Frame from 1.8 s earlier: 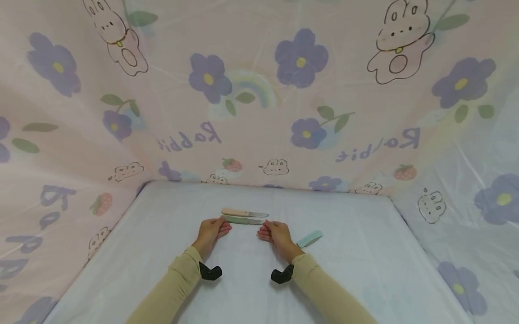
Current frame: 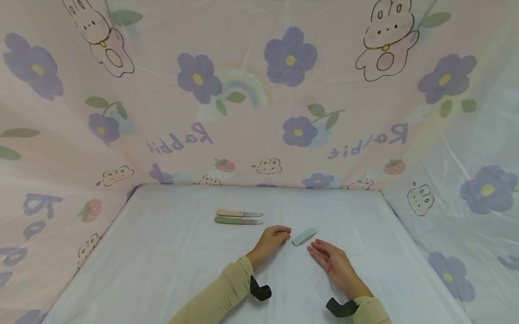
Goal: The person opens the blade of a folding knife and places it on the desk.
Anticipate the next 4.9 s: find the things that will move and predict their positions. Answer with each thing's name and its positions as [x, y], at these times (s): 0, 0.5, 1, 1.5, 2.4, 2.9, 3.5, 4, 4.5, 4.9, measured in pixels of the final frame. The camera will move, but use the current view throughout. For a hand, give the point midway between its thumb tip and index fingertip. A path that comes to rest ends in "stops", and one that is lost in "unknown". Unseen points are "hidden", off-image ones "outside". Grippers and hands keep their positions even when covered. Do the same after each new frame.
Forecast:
mint blue folding knife: [304, 237] [305, 237] [304, 236] [303, 233] [300, 231] [296, 232] [294, 238] [289, 251] [286, 256] [285, 257]
right hand: [322, 244] [317, 244] [315, 242] [312, 240] [306, 235] [305, 234] [305, 233] [296, 245] [292, 252] [291, 252]

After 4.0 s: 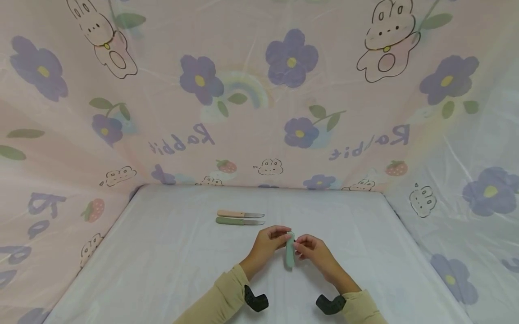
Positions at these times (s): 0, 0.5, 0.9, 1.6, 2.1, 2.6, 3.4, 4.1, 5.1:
mint blue folding knife: [289, 251] [286, 257] [285, 257] [283, 257] [283, 254] [284, 253] [283, 254] [282, 253] [278, 253]
left hand: [293, 234] [291, 239] [290, 243] [287, 242] [287, 244] [288, 246] [287, 247] [285, 248] [281, 254]
right hand: [297, 246] [293, 253] [292, 253] [289, 255] [288, 261] [290, 259] [288, 261] [292, 261] [296, 260]

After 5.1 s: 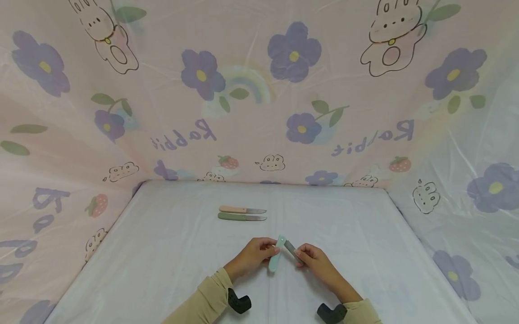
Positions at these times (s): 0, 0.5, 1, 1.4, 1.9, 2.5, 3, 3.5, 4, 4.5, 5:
mint blue folding knife: [280, 249] [278, 252] [278, 261] [277, 269] [276, 283] [274, 278] [273, 264] [265, 249] [254, 238] [245, 231] [241, 229]
left hand: [283, 250] [280, 256] [279, 267] [278, 275] [274, 288] [273, 282] [264, 267] [248, 248] [237, 236] [227, 229] [223, 224]
right hand: [298, 255] [300, 258] [303, 262] [303, 266] [298, 276] [298, 274] [301, 263] [292, 253] [281, 242] [271, 235] [265, 234]

